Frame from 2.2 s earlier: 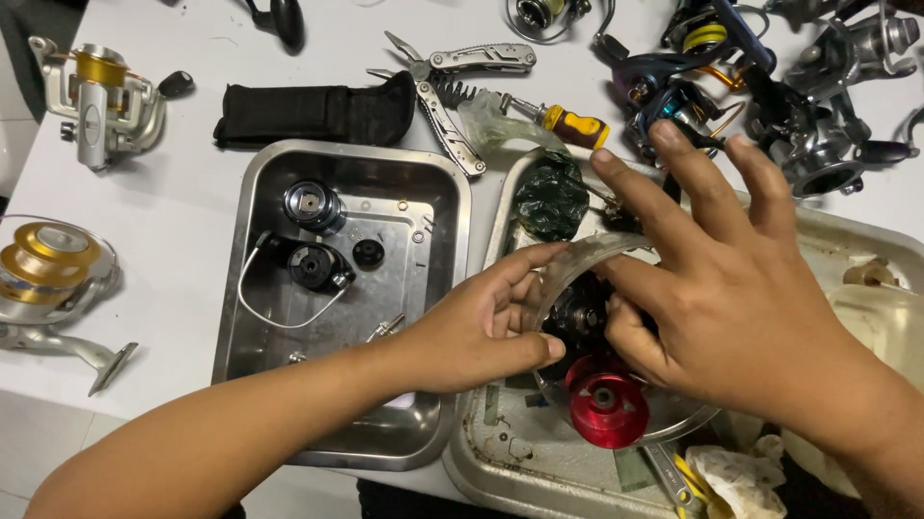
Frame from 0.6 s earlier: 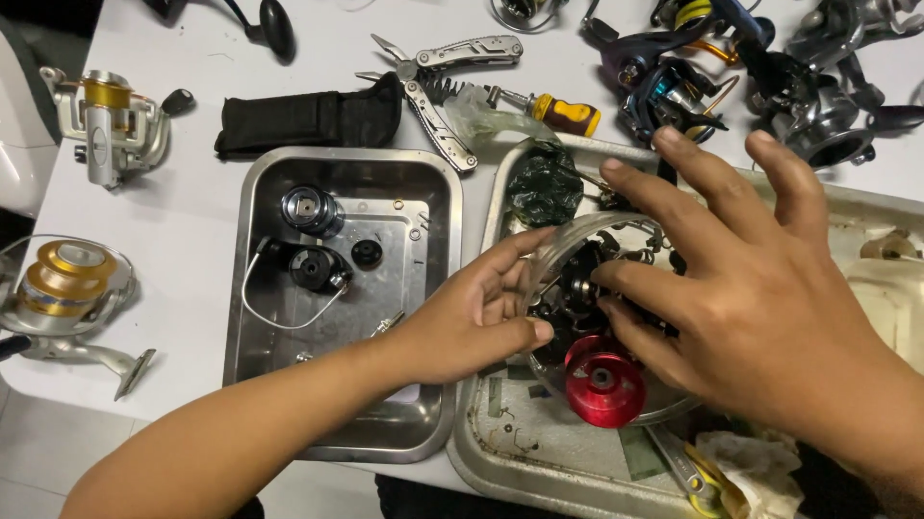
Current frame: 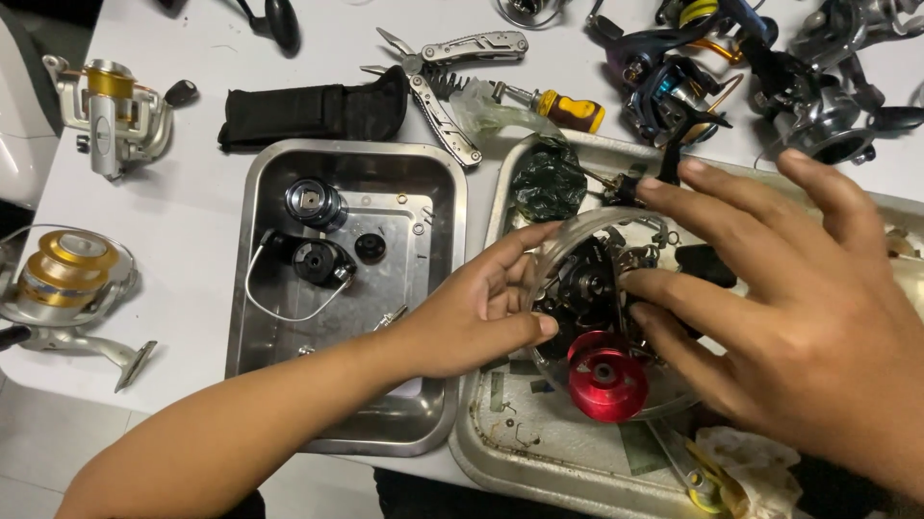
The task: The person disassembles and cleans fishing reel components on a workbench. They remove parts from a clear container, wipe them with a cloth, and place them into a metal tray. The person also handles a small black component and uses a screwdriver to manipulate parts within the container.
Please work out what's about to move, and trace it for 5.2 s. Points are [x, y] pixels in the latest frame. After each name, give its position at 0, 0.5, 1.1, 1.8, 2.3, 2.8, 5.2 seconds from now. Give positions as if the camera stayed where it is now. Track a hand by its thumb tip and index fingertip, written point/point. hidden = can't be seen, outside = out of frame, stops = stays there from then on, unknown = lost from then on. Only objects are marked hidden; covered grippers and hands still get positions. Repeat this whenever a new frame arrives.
clear round container of reel parts: [618, 313] [614, 313] [917, 288] outside outside outside hidden
left hand: [553, 327]/[564, 225] [536, 319]/[549, 229] [629, 328]/[599, 226] [353, 327]/[396, 258] [297, 307]/[331, 258] [295, 297]/[332, 261] [457, 241]/[476, 191]
right hand: [633, 302]/[641, 284] [728, 283]/[694, 232] outside outside outside outside unknown

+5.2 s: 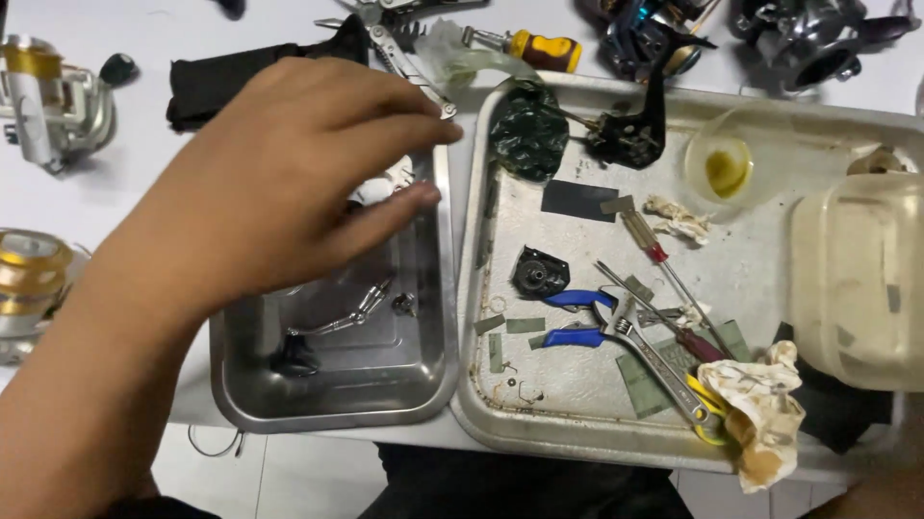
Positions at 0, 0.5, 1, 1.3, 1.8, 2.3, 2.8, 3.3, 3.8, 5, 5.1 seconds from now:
black reel side cover: [539, 272] [539, 272] [546, 272] [628, 280] [712, 341] [675, 395] [669, 405] [662, 398] [669, 409] [655, 371] [656, 365]
metal drive gear with shaft: hidden hidden hidden [725, 322] [712, 363] [699, 406] [692, 405] [688, 412] [698, 418] [672, 372] [669, 364]
left hand: [428, 195]/[441, 137] [514, 297]/[525, 250] [528, 299]/[525, 257] [602, 317]/[639, 246] [685, 379]/[808, 258] [696, 469]/[702, 337] [688, 457]/[689, 366] [672, 443]/[704, 366] [678, 432]/[702, 390] [665, 401]/[699, 331] [662, 402]/[694, 324]

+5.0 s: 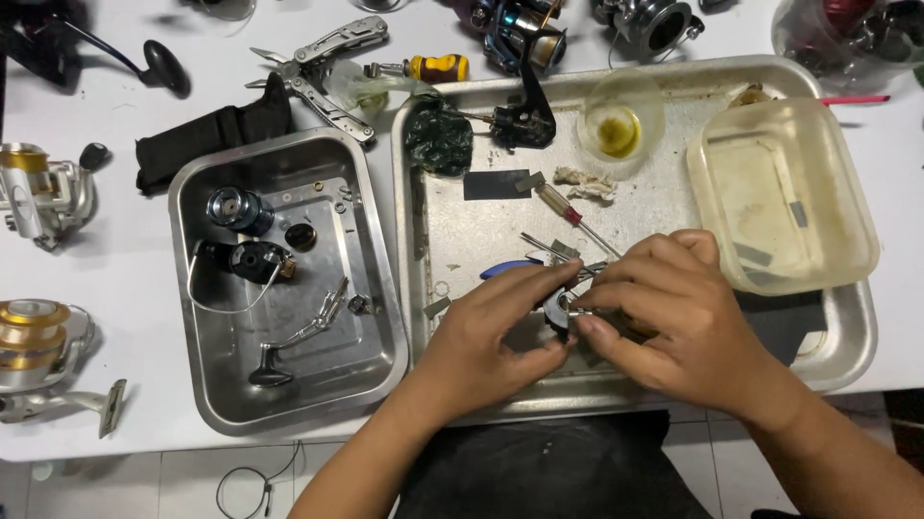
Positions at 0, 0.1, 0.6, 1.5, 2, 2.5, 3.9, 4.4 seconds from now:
black reel side cover: [554, 313] [555, 308] [558, 308] [577, 322] [577, 322] [579, 306] [501, 270] [488, 276]
stained white cloth: hidden hidden hidden hidden hidden hidden [720, 296] [680, 296]
left hand: [573, 340]/[575, 268] [571, 341]/[571, 263] [569, 338]/[574, 271] [596, 358]/[582, 285] [595, 345]/[579, 279] [593, 328]/[579, 265] [529, 288]/[492, 224] [514, 298]/[486, 228]
right hand: [578, 318]/[582, 310] [578, 322]/[583, 307] [587, 315]/[595, 292] [606, 318]/[601, 316] [599, 319]/[596, 314] [625, 297]/[614, 275] [739, 289]/[740, 287] [684, 307]/[696, 309]

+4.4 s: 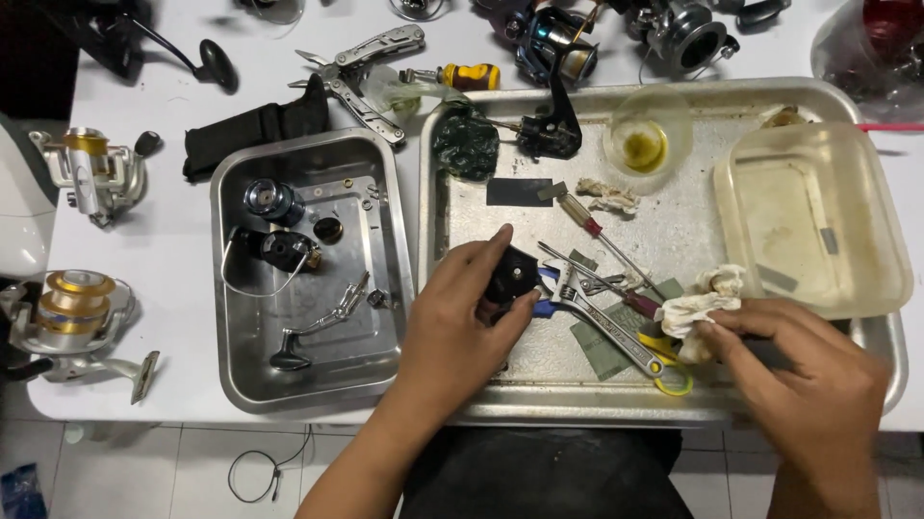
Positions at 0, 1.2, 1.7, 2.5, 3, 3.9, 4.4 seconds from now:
black reel side cover: [510, 275] [659, 368] [649, 357] [549, 275] [581, 273] [651, 313] [631, 350]
metal drive gear with shaft: hidden hidden hidden hidden hidden [631, 294] [608, 339]
stained white cloth: [702, 308] [702, 262] [719, 260] [775, 295] [691, 263] [660, 247] [660, 247]
left hand: [533, 299]/[511, 229] [650, 391]/[685, 276] [654, 388]/[665, 263] [577, 313]/[507, 193] [597, 304]/[547, 201] [640, 353]/[614, 225] [609, 354]/[638, 270]
right hand: [705, 321]/[719, 324] [688, 303]/[716, 280] [682, 291]/[703, 280] [807, 281]/[802, 275] [655, 313]/[670, 277] [672, 318]/[686, 297] [635, 369]/[641, 338]

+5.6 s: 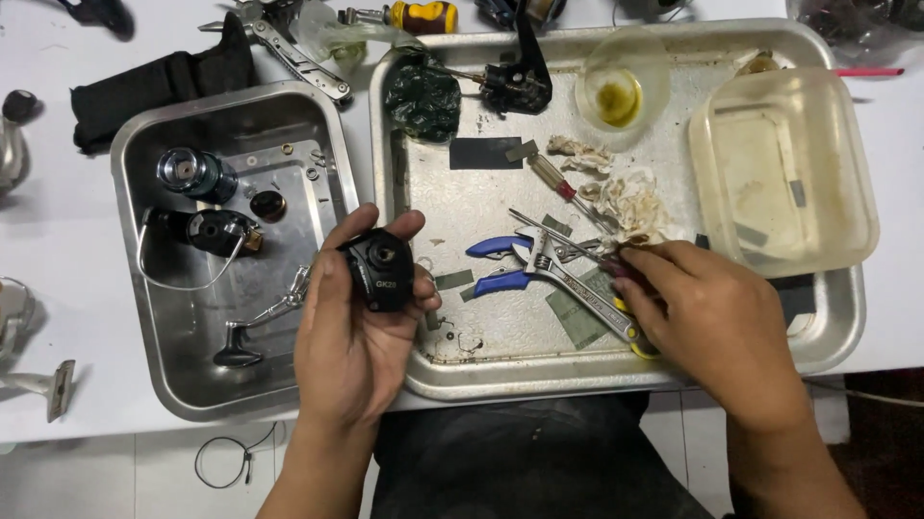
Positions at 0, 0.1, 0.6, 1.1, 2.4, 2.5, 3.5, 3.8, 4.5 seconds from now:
clear round container of reel parts: [866, 17] [866, 17] [866, 17] [866, 17] [866, 17] outside [826, 124] [790, 171] [626, 280]
black reel side cover: [381, 270] [387, 270] [430, 280] [461, 279] [503, 313] [505, 314] [452, 274] hidden hidden
maroon-handled screwdriver: [601, 259] [602, 259] [773, 226] [663, 288] [634, 283] [634, 283] [634, 283] [634, 283] hidden
left hand: [336, 258]/[373, 217] [343, 259]/[382, 219] [394, 262]/[434, 225] [433, 258]/[469, 224] [528, 308]/[534, 298] [541, 320]/[531, 301] [494, 295]/[507, 233] [472, 267]/[477, 204] [511, 271]/[506, 213]
right hand: [623, 279]/[628, 256] [621, 279]/[634, 263] [782, 252]/[796, 237] [680, 315]/[686, 295] outside outside unknown

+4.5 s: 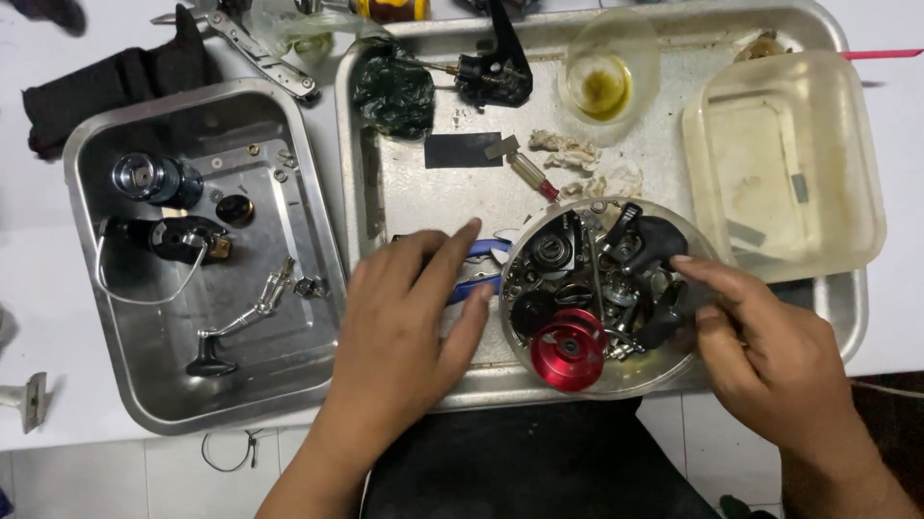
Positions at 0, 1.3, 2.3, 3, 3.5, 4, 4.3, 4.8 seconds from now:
clear round container of reel parts: [606, 298] [560, 293] [549, 297] [540, 302] [537, 304] [557, 304] [565, 305] [574, 303]
left hand: [481, 290]/[476, 227] [501, 340]/[500, 243] [499, 337]/[497, 246] [498, 340]/[496, 247] [495, 343]/[505, 247] [503, 341]/[506, 249] stops
right hand: [711, 318]/[685, 264] [610, 307]/[561, 277] [549, 265]/[554, 274] [536, 246]/[567, 283] [524, 251]/[565, 277] [518, 256]/[558, 276] [522, 254]/[559, 275] [513, 253]/[555, 275]

